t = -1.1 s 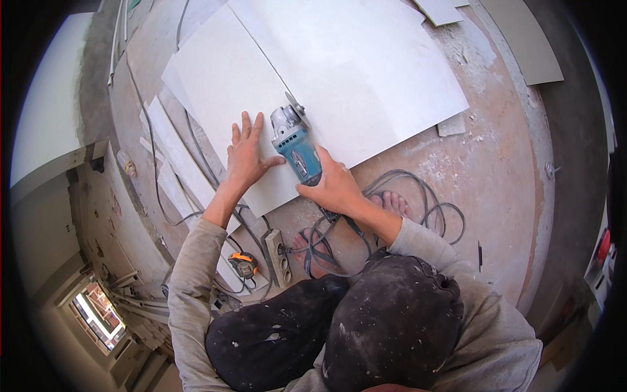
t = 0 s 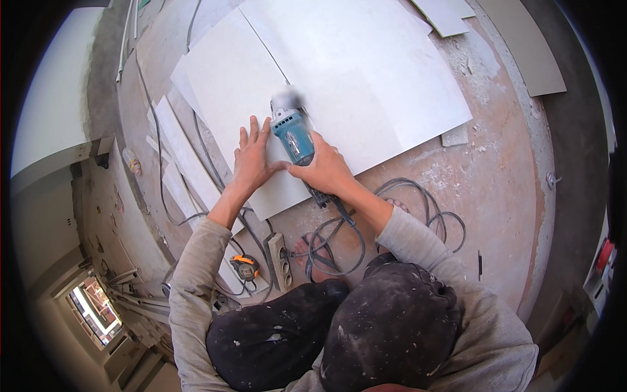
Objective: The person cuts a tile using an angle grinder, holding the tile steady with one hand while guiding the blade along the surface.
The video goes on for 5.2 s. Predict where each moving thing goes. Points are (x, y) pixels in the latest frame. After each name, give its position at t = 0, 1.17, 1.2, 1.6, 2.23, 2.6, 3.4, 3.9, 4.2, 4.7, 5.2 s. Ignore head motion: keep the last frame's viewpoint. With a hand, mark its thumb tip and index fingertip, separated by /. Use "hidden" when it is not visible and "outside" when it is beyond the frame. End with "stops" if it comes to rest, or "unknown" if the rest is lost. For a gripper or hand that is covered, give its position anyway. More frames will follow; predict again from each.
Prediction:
teal angle grinder: (293, 134) (299, 146) (298, 145) (303, 154) (302, 154) (304, 159) (309, 169) (312, 175) (315, 179) (302, 157) (297, 144)
right hand: (289, 169)/(312, 134) (301, 183)/(320, 145) (300, 182)/(319, 144) (305, 190)/(322, 150) (304, 191)/(322, 152) (307, 198)/(325, 159) (313, 208)/(330, 166) (317, 213)/(332, 171) (318, 215)/(334, 173) (306, 195)/(323, 156) (298, 182)/(317, 146)

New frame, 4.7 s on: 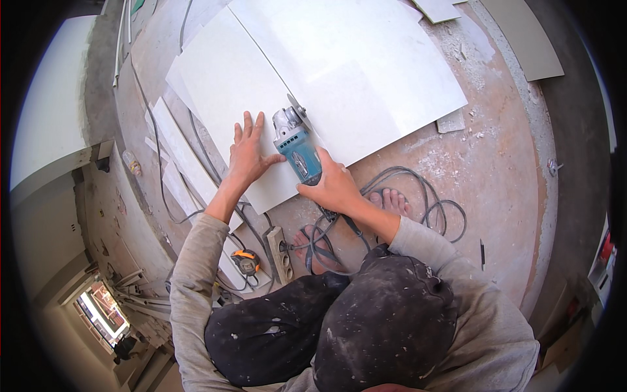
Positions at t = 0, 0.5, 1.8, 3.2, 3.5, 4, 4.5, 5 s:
teal angle grinder: (297, 149) (291, 137) (300, 154) (302, 154) (305, 161) stops
right hand: (301, 187)/(317, 148) (293, 174)/(311, 138) (303, 191)/(321, 152) (304, 193)/(321, 154) (309, 198)/(327, 158) stops

